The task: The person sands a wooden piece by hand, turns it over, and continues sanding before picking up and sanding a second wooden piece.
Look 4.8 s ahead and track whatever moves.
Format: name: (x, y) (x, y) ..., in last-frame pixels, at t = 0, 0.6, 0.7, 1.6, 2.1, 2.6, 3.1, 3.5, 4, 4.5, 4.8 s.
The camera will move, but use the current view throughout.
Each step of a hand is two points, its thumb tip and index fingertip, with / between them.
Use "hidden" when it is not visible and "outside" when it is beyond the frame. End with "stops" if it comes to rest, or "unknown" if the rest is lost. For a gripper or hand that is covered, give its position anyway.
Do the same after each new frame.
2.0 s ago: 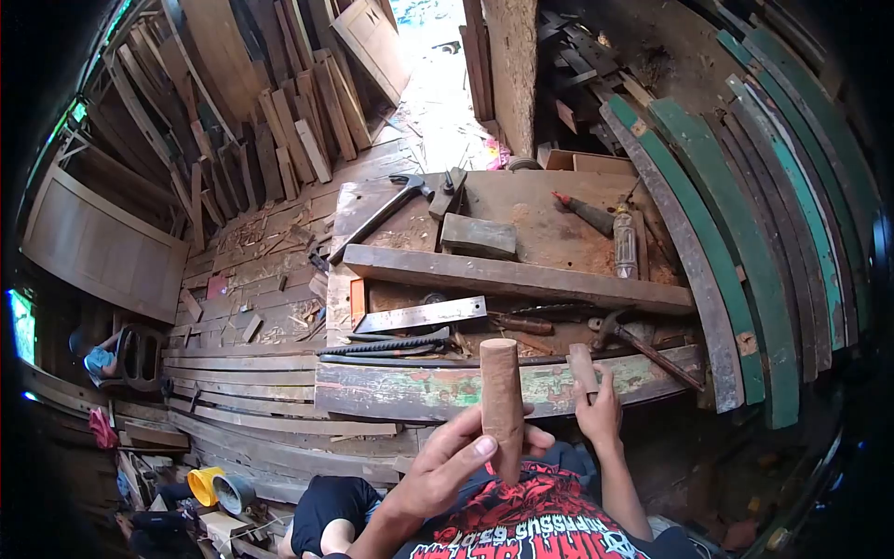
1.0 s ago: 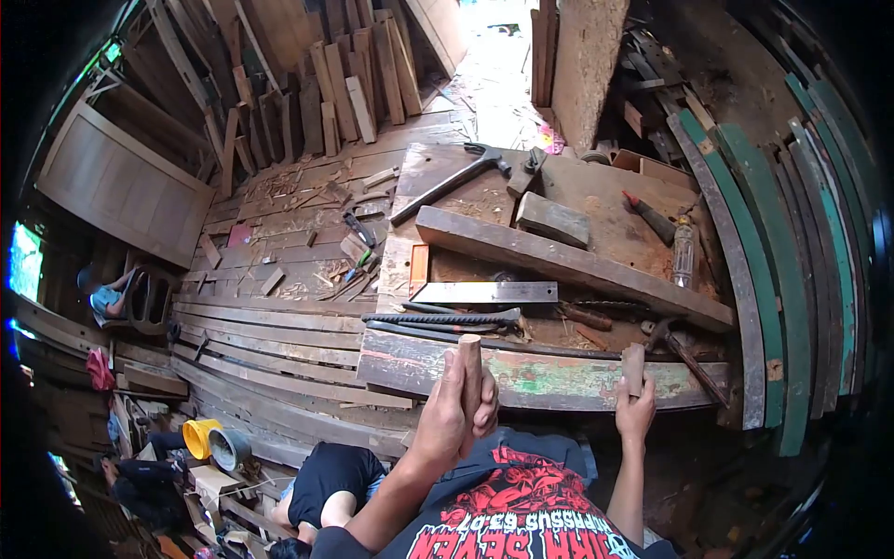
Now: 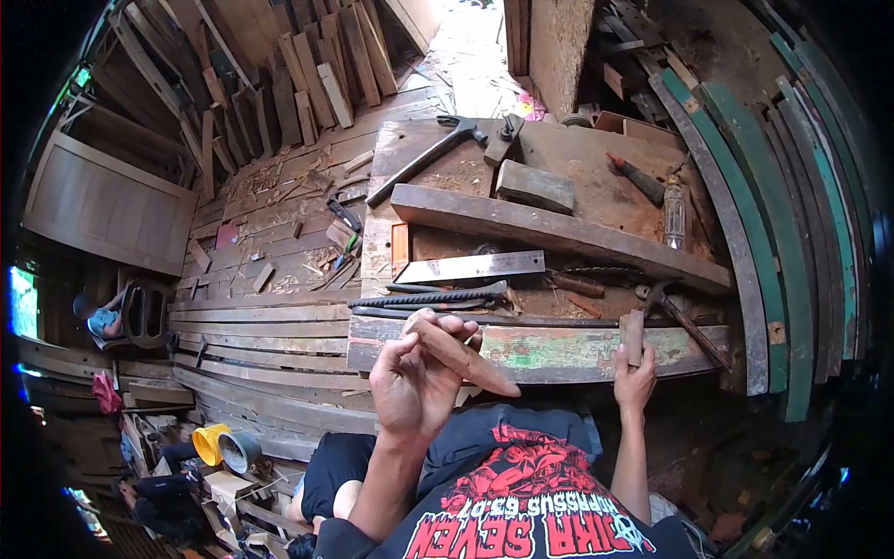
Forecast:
tapered wooden peg: (465, 359) (488, 345) (490, 346) (488, 331) (472, 357) (468, 372) (482, 347) (504, 357) (511, 363) (511, 367) (506, 374)
folded sandpaper: (631, 338) (633, 337) (633, 338) (633, 339) (633, 339) (633, 339) (633, 339) (633, 338) (601, 335) (522, 326) (507, 328)
left hand: (412, 336)/(430, 314) (434, 331)/(440, 310) (433, 328)/(440, 313) (480, 346)/(479, 312) (477, 340)/(475, 340) (434, 326)/(445, 316) (459, 340)/(459, 336) (495, 363)/(486, 354) (507, 371)/(504, 389) (498, 361)/(515, 383) (493, 364)/(509, 388)
right hand: (622, 347)/(638, 342) (623, 346)/(639, 343) (623, 346)/(639, 342) (624, 347)/(640, 342) (624, 347)/(639, 345) (624, 347)/(639, 343) (623, 347)/(639, 343) (623, 347)/(640, 343) (605, 349)/(618, 325) (527, 345)/(530, 320) (514, 346)/(516, 311)

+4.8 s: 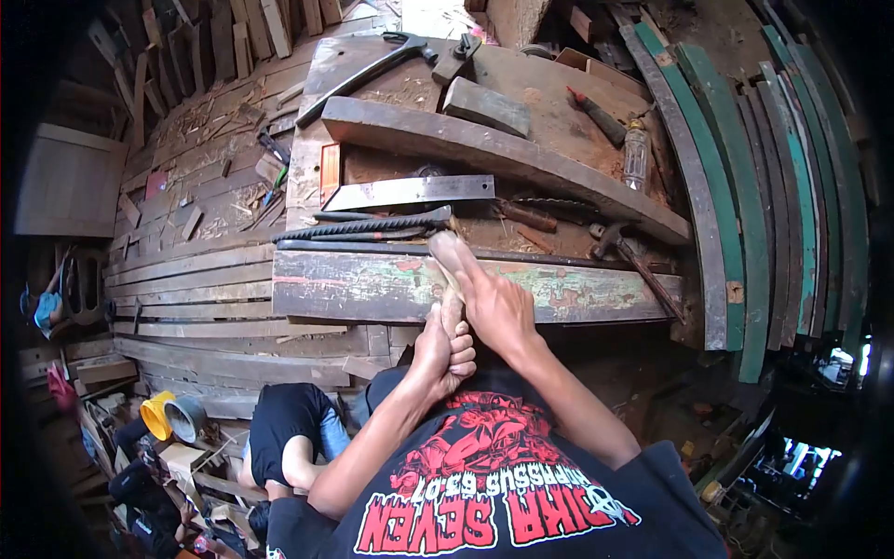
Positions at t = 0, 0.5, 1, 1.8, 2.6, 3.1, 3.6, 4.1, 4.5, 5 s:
folded sandpaper: (453, 260) (449, 265) (445, 279) (441, 262) (455, 263) (457, 264) (456, 267) (459, 266) (462, 275) (460, 274)
left hand: (436, 301)/(456, 329) (453, 311)/(467, 331) (453, 324)/(449, 311) (440, 301)/(452, 321) (438, 303)/(452, 331) (444, 308)/(456, 329) stops
right hand: (461, 280)/(463, 241) (460, 287)/(460, 253) (459, 299)/(459, 265) (451, 279)/(456, 250) (465, 291)/(473, 261) (466, 289)/(474, 256) (465, 286)/(472, 260) (472, 293)/(478, 266) (470, 298)/(476, 266) (467, 303)/(469, 274)

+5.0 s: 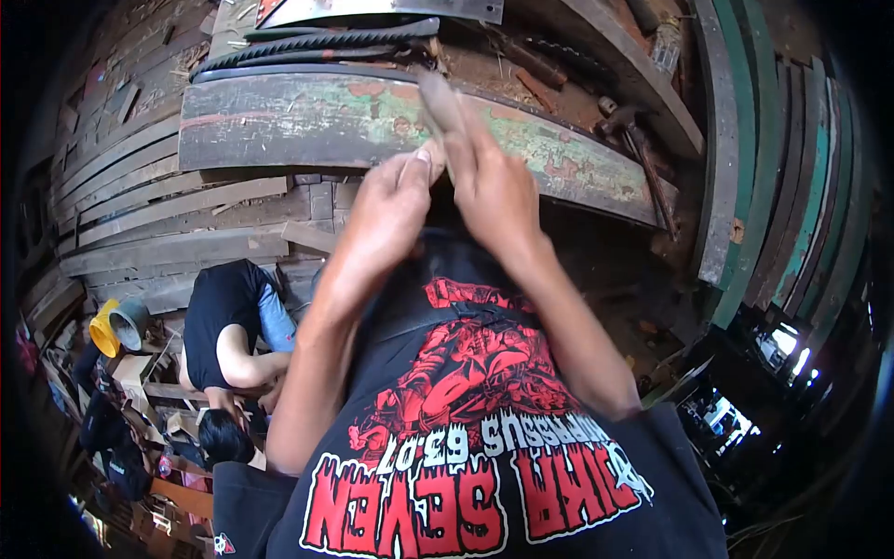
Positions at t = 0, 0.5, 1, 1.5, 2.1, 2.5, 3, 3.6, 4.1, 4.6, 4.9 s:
tapered wooden peg: (433, 158) (439, 151) (435, 154) (438, 154) (443, 162) (442, 158) (437, 163) (436, 156) (439, 162) (408, 168) (362, 176)
folded sandpaper: (441, 105) (448, 98) (443, 93) (442, 96) (455, 135) (458, 127) (450, 125) (450, 123) (448, 99) (575, 45) (583, 158)
left hand: (421, 148)/(431, 188) (426, 144)/(440, 179) (421, 146)/(433, 187) (426, 150)/(436, 190) (434, 153)/(442, 183) (437, 151)/(445, 184) (433, 151)/(439, 172) (431, 157)/(437, 175) (424, 156)/(443, 188) (381, 160)/(421, 194) (335, 180)/(384, 182)
right hand: (447, 145)/(454, 107) (458, 135)/(468, 98) (453, 125)/(470, 85) (461, 135)/(467, 105) (471, 155)/(472, 111) (480, 155)/(479, 124) (473, 155)/(467, 119) (467, 152)/(465, 112) (464, 127)/(469, 95) (591, 64)/(579, 40) (587, 171)/(581, 153)

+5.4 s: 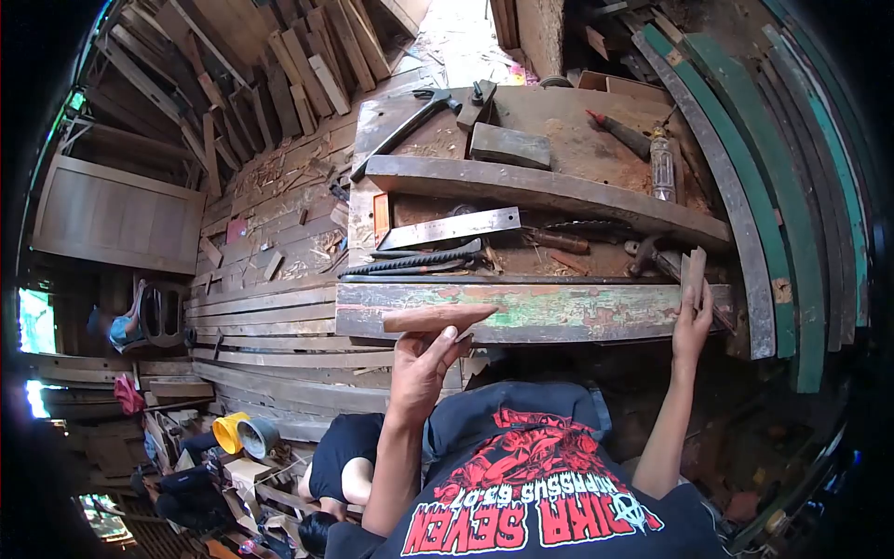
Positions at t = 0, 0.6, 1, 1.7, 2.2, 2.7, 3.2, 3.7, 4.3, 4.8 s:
tapered wooden peg: (437, 320) (477, 307) (572, 292) (683, 289) (657, 269) (639, 273) (652, 256) (736, 250) (781, 249) (786, 276)
left hand: (449, 330)/(452, 308) (500, 323)/(490, 286) (561, 292)/(566, 266) (653, 319)/(668, 264) (634, 266)/(622, 253) (615, 268)/(624, 262) (639, 254)/(661, 255) (735, 248)/(734, 265) (789, 206)/(775, 231) (772, 209)/(781, 254)

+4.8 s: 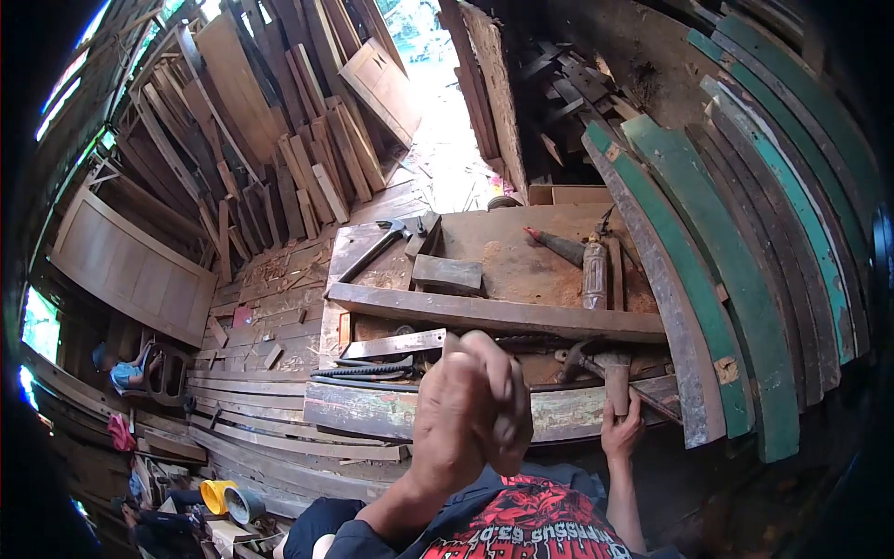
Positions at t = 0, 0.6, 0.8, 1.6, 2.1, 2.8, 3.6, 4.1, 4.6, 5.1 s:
tapered wooden peg: (483, 405) (491, 440) (498, 421) (527, 385) (509, 441) (520, 395) (516, 439) (467, 429) (475, 382) (485, 404)
left hand: (435, 357)/(498, 385) (504, 337)/(499, 317) (496, 335)/(514, 348) (545, 400)/(547, 337) (468, 369)/(524, 415) (469, 356)/(514, 399) (467, 340)/(497, 390) (385, 281)/(388, 322) (451, 345)/(459, 372) (506, 383)/(496, 391)

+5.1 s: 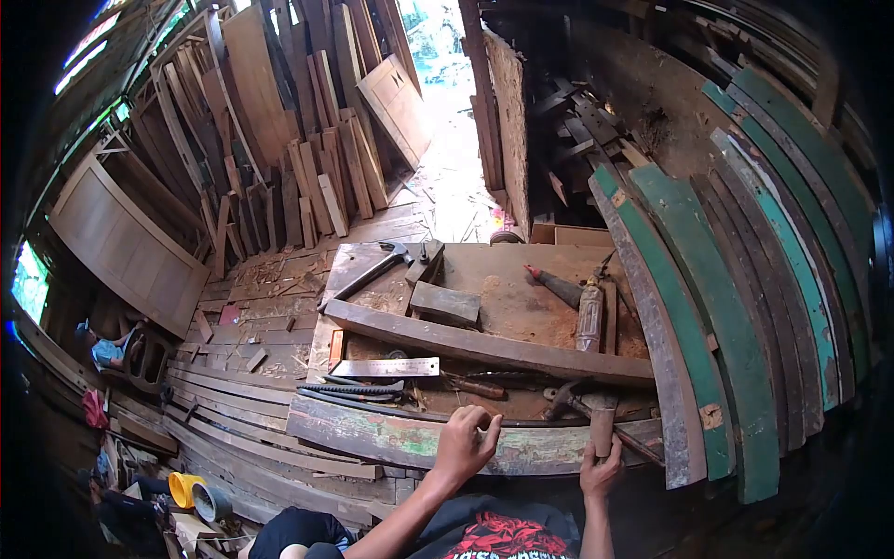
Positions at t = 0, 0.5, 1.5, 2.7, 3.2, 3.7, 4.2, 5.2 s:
tapered wooden peg: (475, 436) (450, 448) (458, 447) (444, 452) (439, 457) (437, 456) (435, 456) (442, 447)
folded sandpaper: (602, 426) (602, 427) (472, 431) (456, 419) (447, 431) (448, 437) (445, 435) (449, 406)
left hand: (498, 417)/(486, 424) (454, 456)/(440, 453) (460, 446)/(461, 456) (444, 444)/(446, 458) (441, 442)/(443, 455) (438, 441)/(436, 455) (437, 439)/(436, 452) (434, 439)/(438, 462)
right hand: (591, 442)/(611, 434) (593, 441)/(610, 434) (477, 439)/(480, 422) (457, 432)/(467, 417) (450, 448)/(462, 425) (451, 452)/(462, 430) (446, 456)/(458, 431) (451, 422)/(461, 400)

